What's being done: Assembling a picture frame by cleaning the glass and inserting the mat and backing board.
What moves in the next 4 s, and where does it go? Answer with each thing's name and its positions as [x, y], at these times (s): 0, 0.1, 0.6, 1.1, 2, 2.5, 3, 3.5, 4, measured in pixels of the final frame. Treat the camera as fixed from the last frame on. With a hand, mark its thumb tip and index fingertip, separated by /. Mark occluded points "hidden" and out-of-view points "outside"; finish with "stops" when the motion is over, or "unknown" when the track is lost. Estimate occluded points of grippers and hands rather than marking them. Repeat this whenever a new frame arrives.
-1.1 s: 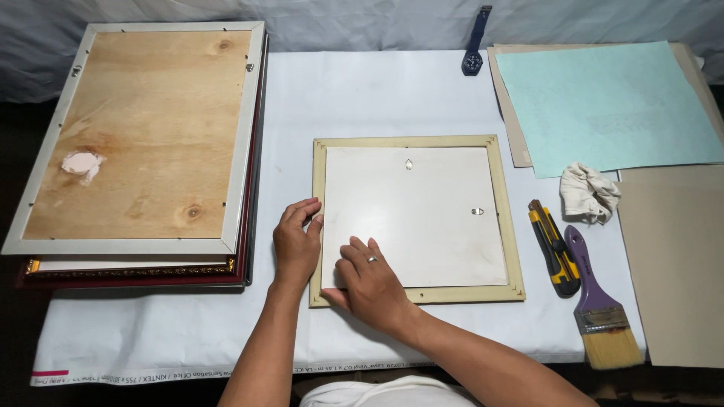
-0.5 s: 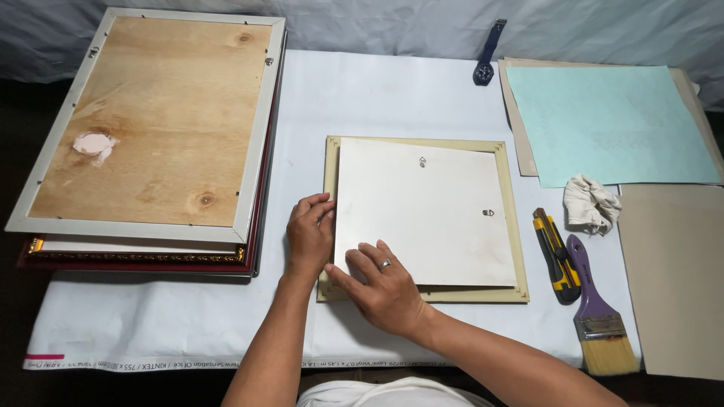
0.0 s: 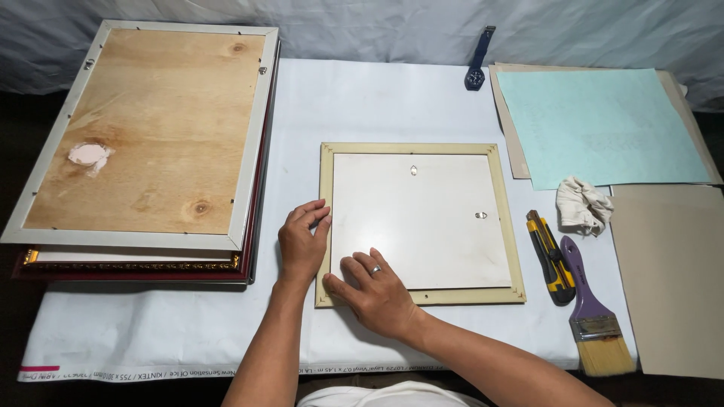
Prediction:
left hand: [326, 220]/[328, 211] [326, 220]/[328, 211] [329, 222]/[330, 211] [329, 223]/[331, 211] [356, 237]/[343, 207] [388, 235]/[372, 198] [405, 190]/[386, 159] [414, 175]/[410, 147] [412, 176]/[407, 150]
right hand: [334, 290]/[328, 274] [334, 289]/[328, 273] [336, 290]/[331, 275] [338, 289]/[332, 275] [465, 263]/[492, 231] [439, 249]/[463, 213] [426, 189]/[444, 160] [417, 165]/[414, 148] [418, 169]/[411, 149]

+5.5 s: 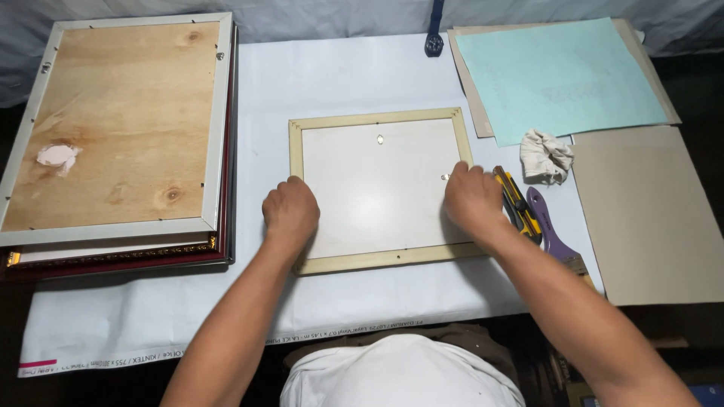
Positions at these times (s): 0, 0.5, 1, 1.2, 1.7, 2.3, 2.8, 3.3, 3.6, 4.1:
left hand: [300, 199]/[296, 200] [392, 247]/[392, 248] [382, 174]/[384, 173] [370, 121]/[370, 124] [372, 120]/[373, 123] [310, 189]/[298, 197] [297, 195]/[291, 202] [299, 192]/[296, 200] [299, 192]/[297, 202] [299, 198]/[297, 208]
right hand: [462, 185]/[465, 183] [400, 244]/[406, 252] [404, 246]/[405, 249] [405, 244]/[404, 248] [407, 243]/[405, 250] [467, 181]/[476, 190] [467, 180]/[473, 188] [460, 171]/[465, 184] [458, 159]/[460, 167] [377, 128]/[379, 129]

